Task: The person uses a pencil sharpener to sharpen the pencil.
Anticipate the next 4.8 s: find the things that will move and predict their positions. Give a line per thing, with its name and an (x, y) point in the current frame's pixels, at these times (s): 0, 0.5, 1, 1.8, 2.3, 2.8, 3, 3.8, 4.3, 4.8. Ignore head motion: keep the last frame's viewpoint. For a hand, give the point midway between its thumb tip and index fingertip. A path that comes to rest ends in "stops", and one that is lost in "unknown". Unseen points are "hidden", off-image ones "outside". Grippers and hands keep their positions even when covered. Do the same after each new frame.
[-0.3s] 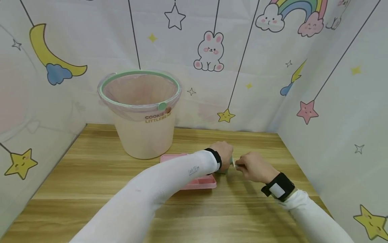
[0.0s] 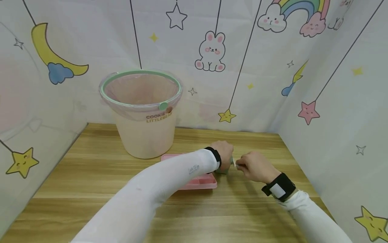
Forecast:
right hand: (234, 167) (235, 163) (235, 160) (231, 157) (232, 164) (230, 166) (230, 169) (234, 173) (236, 170) (238, 164)

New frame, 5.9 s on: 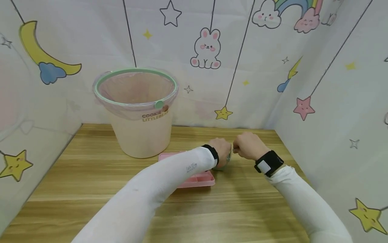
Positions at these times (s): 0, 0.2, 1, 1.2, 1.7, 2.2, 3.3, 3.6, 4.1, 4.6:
white pencil sharpener crank handle: (233, 149) (231, 153) (230, 157) (230, 157) (230, 159) (230, 163) (232, 163) (233, 160) stops
right hand: (231, 151) (229, 152) (229, 160) (229, 159) (225, 165) (229, 168) (234, 165) (234, 163) (233, 160) (232, 160)

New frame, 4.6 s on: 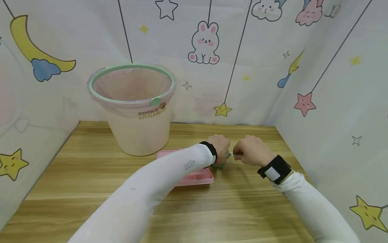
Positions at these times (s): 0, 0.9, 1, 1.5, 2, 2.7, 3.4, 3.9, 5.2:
white pencil sharpener crank handle: (233, 155) (231, 150) (230, 151) (230, 154) (229, 158) (229, 160) (231, 159) (231, 152) (230, 147)
right hand: (232, 157) (231, 149) (230, 152) (225, 160) (225, 163) (229, 167) (229, 161) (229, 152) (228, 152)

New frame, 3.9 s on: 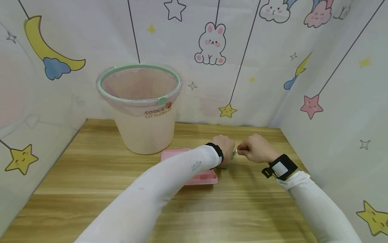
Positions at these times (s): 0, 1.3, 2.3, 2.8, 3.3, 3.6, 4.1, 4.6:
white pencil sharpener crank handle: (236, 153) (234, 148) (234, 157) (233, 160) (233, 163) (234, 162) (236, 158) (236, 152)
right hand: (234, 153) (232, 153) (231, 164) (235, 167) (236, 168) (237, 167) (235, 161) (235, 153)

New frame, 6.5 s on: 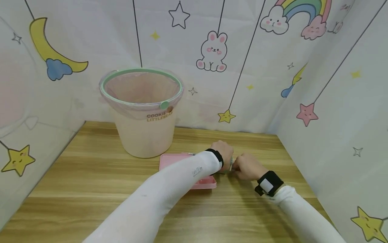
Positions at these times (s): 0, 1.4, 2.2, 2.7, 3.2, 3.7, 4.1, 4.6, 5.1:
white pencil sharpener crank handle: (232, 165) (236, 160) (234, 152) (233, 158) (233, 161) (233, 163) (232, 166) (233, 167) (235, 162)
right hand: (230, 173) (234, 161) (233, 154) (232, 159) (232, 165) (233, 168) (233, 171) (234, 172) (233, 165)

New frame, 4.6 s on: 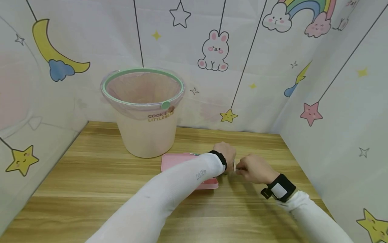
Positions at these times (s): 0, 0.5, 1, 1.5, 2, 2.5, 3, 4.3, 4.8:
white pencil sharpener crank handle: (235, 167) (237, 163) (237, 156) (236, 153) (235, 160) (235, 163) (234, 167) (237, 152) (235, 159)
right hand: (236, 172) (235, 166) (234, 156) (234, 154) (234, 161) (232, 168) (235, 173) (236, 154) (237, 161)

